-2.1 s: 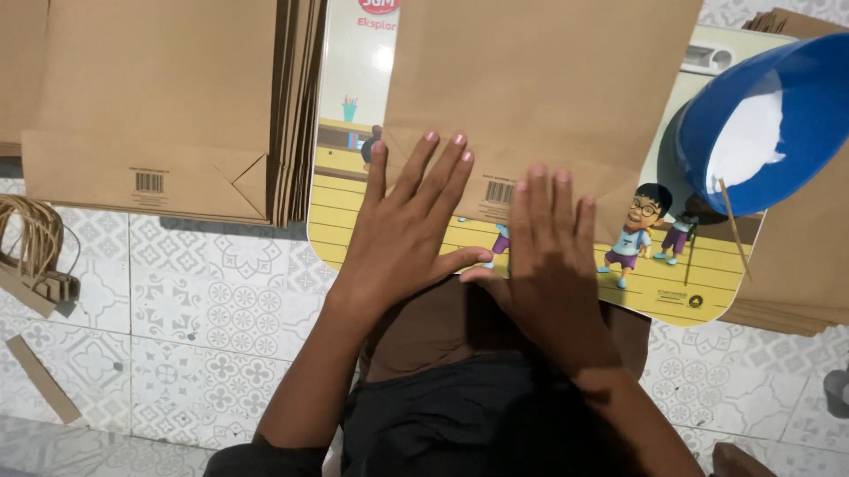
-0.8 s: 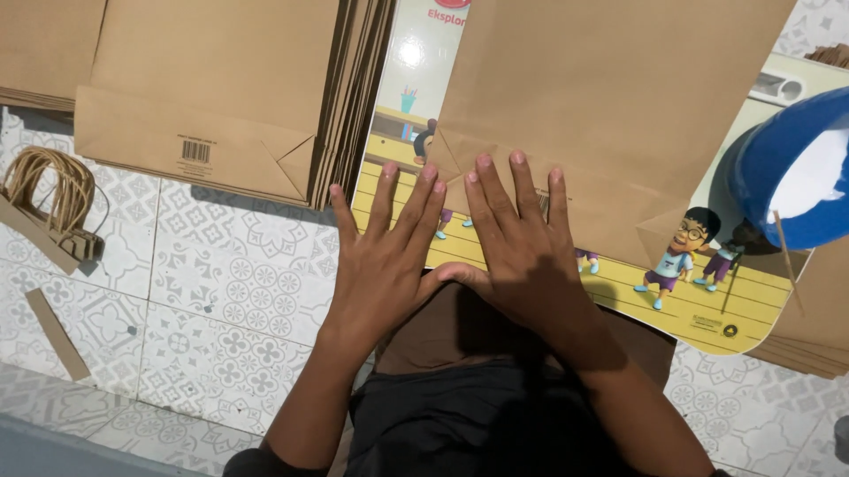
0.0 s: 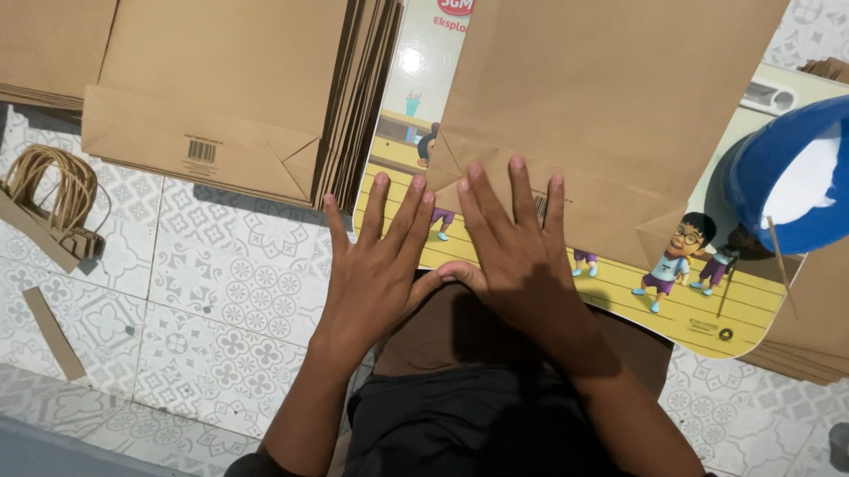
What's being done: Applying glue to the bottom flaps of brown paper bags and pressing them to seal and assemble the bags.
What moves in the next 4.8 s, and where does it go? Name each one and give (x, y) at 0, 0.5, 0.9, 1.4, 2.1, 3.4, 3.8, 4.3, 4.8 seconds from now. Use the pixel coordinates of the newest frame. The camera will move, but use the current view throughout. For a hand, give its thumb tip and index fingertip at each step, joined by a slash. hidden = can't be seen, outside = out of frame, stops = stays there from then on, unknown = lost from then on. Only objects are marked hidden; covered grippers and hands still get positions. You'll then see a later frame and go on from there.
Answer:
left hand: (462, 270)/(428, 193) (479, 271)/(463, 163) (483, 233)/(458, 147) (473, 198)/(443, 131) (455, 259)/(431, 194) (488, 258)/(461, 180) (488, 248)/(492, 177) (513, 224)/(524, 158) (563, 234)/(583, 174)
right hand: (433, 268)/(465, 185) (453, 253)/(464, 187) (448, 257)/(464, 188) (452, 256)/(467, 193) (436, 258)/(478, 177) (472, 249)/(504, 178) (500, 250)/(550, 183) (518, 260)/(573, 192) (551, 263)/(610, 204)

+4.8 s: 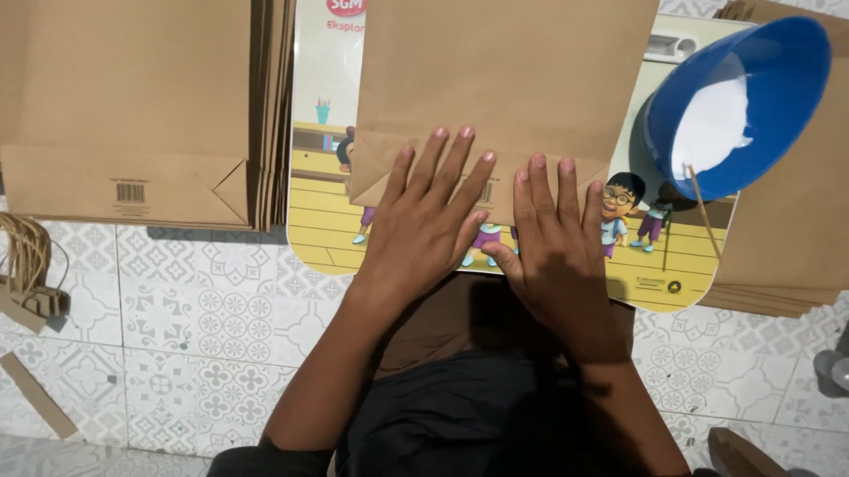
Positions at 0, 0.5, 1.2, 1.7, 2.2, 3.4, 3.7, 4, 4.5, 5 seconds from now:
left hand: (485, 212)/(488, 151) (524, 231)/(549, 175) (537, 224)/(555, 168) (538, 227)/(560, 176) (534, 233)/(561, 175) (540, 229)/(555, 163) (512, 225)/(504, 148) (478, 223)/(451, 146) (421, 235)/(385, 163) (414, 242)/(391, 172)
right hand: (483, 242)/(523, 175) (511, 269)/(550, 206) (534, 295)/(569, 239) (500, 271)/(552, 201) (520, 224)/(595, 171) (508, 285)/(557, 223) (522, 289)/(574, 233) (505, 287)/(568, 233) (467, 270)/(522, 202) (373, 263)/(401, 172)

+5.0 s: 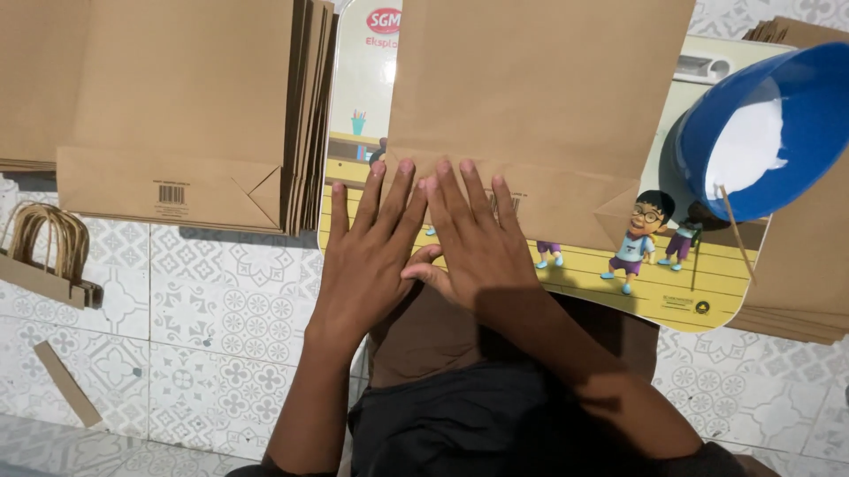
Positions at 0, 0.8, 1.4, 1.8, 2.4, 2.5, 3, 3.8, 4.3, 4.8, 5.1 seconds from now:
brown paper bag: (533, 106) (537, 107) (530, 106) (535, 107) (529, 108) (529, 108) (537, 107) (516, 122) (364, 152) (177, 139) (196, 130)
left hand: (442, 250)/(423, 180) (452, 215)/(420, 147) (465, 213)/(456, 145) (498, 205)/(491, 137) (548, 231)/(558, 168) (546, 233)/(555, 165) (444, 164)/(428, 114) (383, 173)/(349, 127) (204, 262)/(140, 204) outside (37, 170)/outside
right hand: (400, 269)/(433, 180) (458, 247)/(518, 174) (472, 242)/(541, 177) (517, 247)/(594, 186) (534, 291)/(591, 229) (539, 302)/(601, 244) (610, 261)/(648, 218) (606, 271)/(634, 225) (443, 298)/(463, 238) (221, 230)/(235, 186) (226, 217)/(243, 173)

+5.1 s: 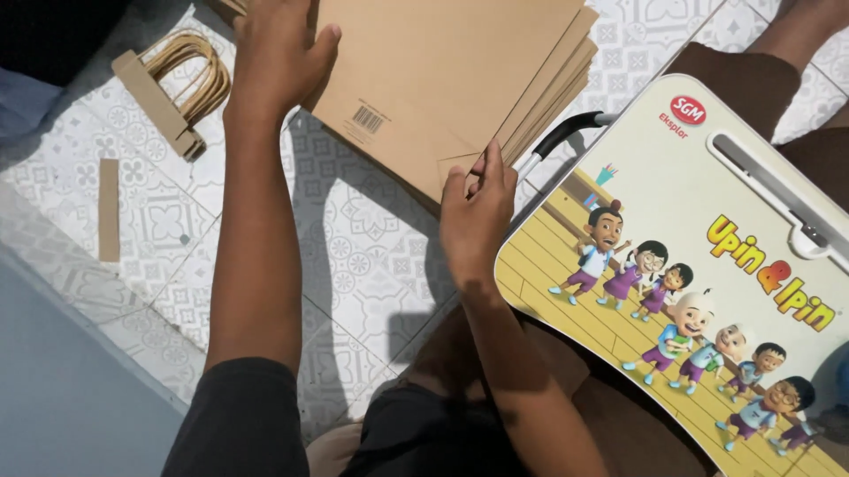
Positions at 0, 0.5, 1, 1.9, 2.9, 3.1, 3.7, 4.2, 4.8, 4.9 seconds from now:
brown paper bag: (444, 66) (445, 68) (474, 41) stops
left hand: (329, 33)/outside (337, 35)/outside (331, 55)/(306, 7) outside outside outside outside outside (811, 458)/(825, 334) (762, 378)/(783, 248)
right hand: (458, 172)/(495, 141) (455, 176)/(492, 143) (434, 240)/(462, 189) outside outside outside outside outside outside outside

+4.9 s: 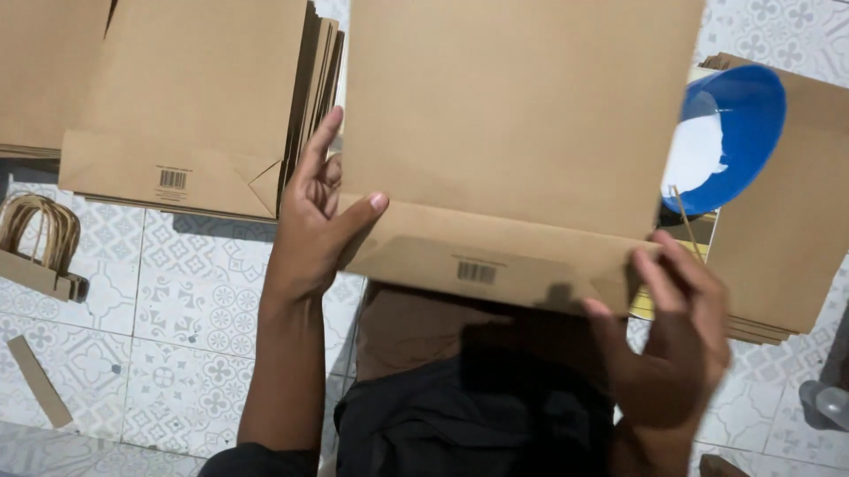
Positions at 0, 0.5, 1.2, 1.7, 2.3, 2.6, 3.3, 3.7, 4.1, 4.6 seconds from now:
brown paper bag: (515, 139) (487, 116) (486, 125) (484, 121) (486, 122) (483, 127) (483, 130) stops
wooden glue stick: (674, 209) (674, 209) (674, 209) (674, 209) (674, 209) (674, 209) (713, 206) (743, 171) (742, 178) (749, 181)
left hand: (381, 205)/(342, 113) (400, 174)/(385, 136) (405, 228)/(411, 170) (420, 142)/(406, 116) (511, 210)/(539, 160) (512, 206)/(536, 159) (514, 205)/(538, 163) stops
right hand: (587, 291)/(641, 252) (511, 255)/(541, 224) (528, 258)/(523, 277) (512, 260)/(523, 236) (497, 242)/(532, 188) (626, 279)/(647, 281) (709, 206)/(716, 199) (766, 158)/(765, 169) (754, 164)/(764, 180) (754, 165)/(775, 179)

